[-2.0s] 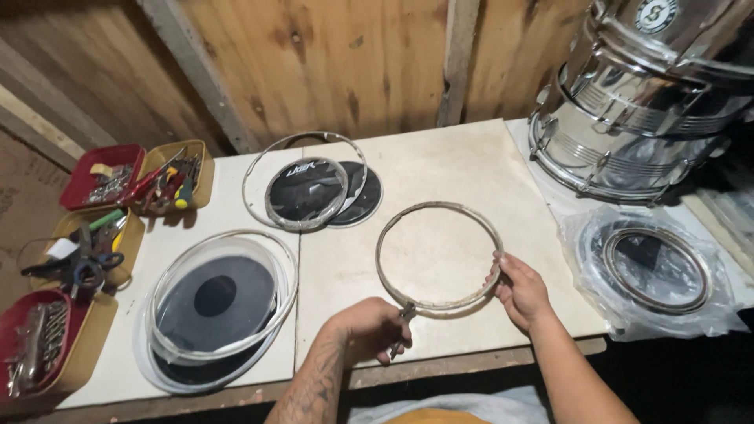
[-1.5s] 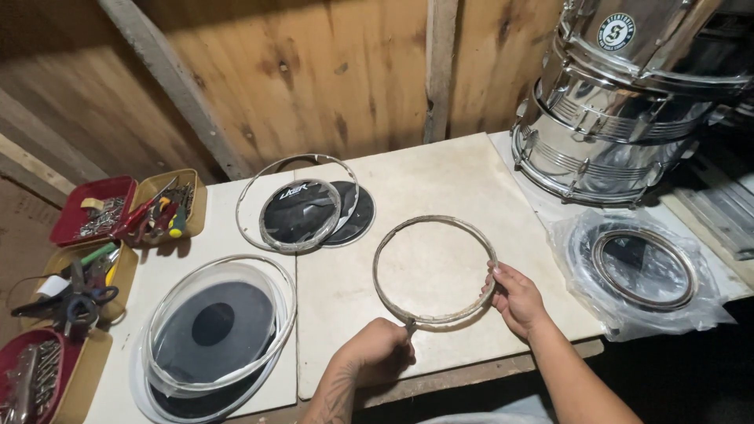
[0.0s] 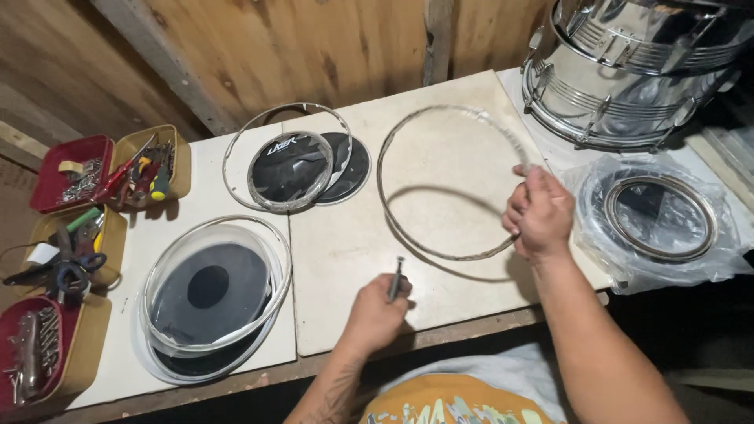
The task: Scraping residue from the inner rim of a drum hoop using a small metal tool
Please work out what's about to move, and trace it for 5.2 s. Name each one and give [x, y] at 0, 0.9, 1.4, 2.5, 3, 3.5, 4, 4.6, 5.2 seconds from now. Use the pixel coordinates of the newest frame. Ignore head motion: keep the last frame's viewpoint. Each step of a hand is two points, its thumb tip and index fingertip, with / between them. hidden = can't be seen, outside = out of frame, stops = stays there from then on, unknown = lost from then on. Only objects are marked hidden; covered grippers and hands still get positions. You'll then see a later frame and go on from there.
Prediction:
metal drum hoop with residue: [455, 183] [453, 176] [458, 172] [469, 174] [462, 176] [455, 177] [455, 177] [462, 166] [449, 155]
small metal pliers-like tool: [396, 280] [411, 275] [413, 269] [411, 273] [418, 274] [417, 270] [418, 268] [413, 272] [397, 260]
left hand: [405, 304]/[412, 289] [416, 296]/[423, 286] [426, 292]/[433, 281] [416, 285]/[416, 293] [427, 297]/[436, 294] [433, 297]/[440, 298] [423, 285]/[426, 290] [424, 292]/[425, 300] [410, 283]/[418, 284]
right hand: [541, 169]/[521, 170] [559, 169]/[531, 171] [566, 176]/[537, 176] [575, 170]/[547, 170] [568, 174]/[540, 174] [559, 179]/[531, 180] [562, 185]/[534, 185] [571, 162]/[541, 162] [553, 149]/[536, 141]

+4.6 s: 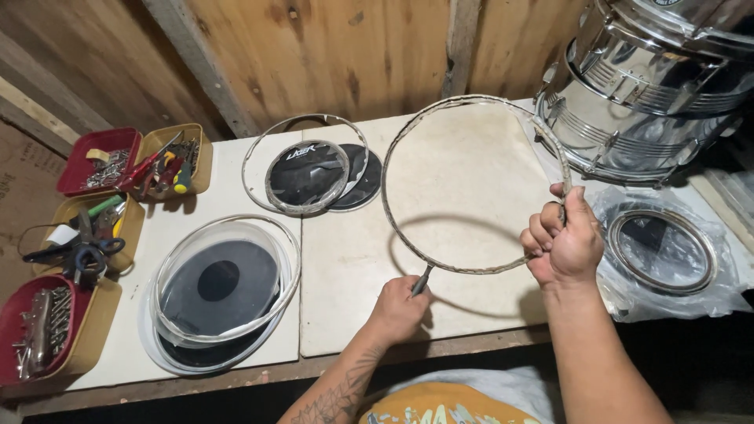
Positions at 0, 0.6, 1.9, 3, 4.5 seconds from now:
metal drum hoop with residue: [476, 184] [464, 173] [466, 174] [470, 170] [503, 173]
small metal pliers-like tool: [421, 283] [406, 270] [412, 267] [413, 271] [438, 276]
left hand: [431, 303]/[431, 311] [417, 292]/[424, 295] [420, 291]/[428, 293] [420, 294]/[434, 288] [437, 290]/[433, 300]
right hand: [580, 189]/[552, 186] [565, 174]/[548, 166] [568, 191]/[549, 179] [577, 182]/[555, 172] [618, 188]/[598, 180]

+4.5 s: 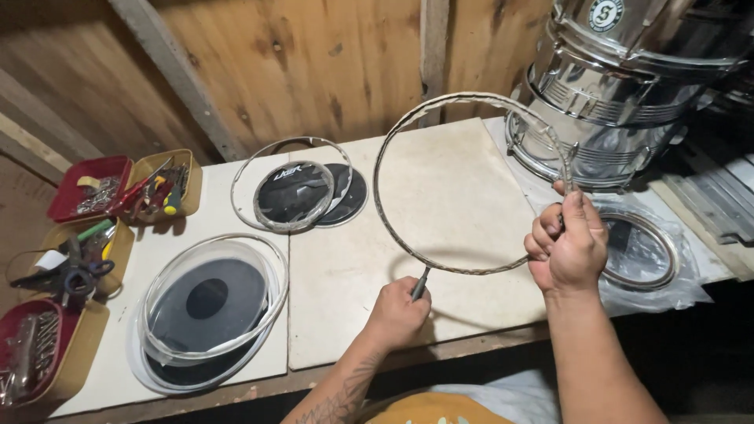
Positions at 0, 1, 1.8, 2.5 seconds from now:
metal drum hoop with residue: [472, 183] [446, 185] [446, 188] [444, 197]
small metal pliers-like tool: [421, 285] [386, 278] stops
left hand: [421, 298]/[417, 308] [388, 298]/[397, 296] [379, 292]/[381, 299] [389, 293]/[393, 298]
right hand: [575, 191]/[557, 185] [535, 173]/[531, 160] [533, 174]/[530, 162] [526, 181]/[521, 171]

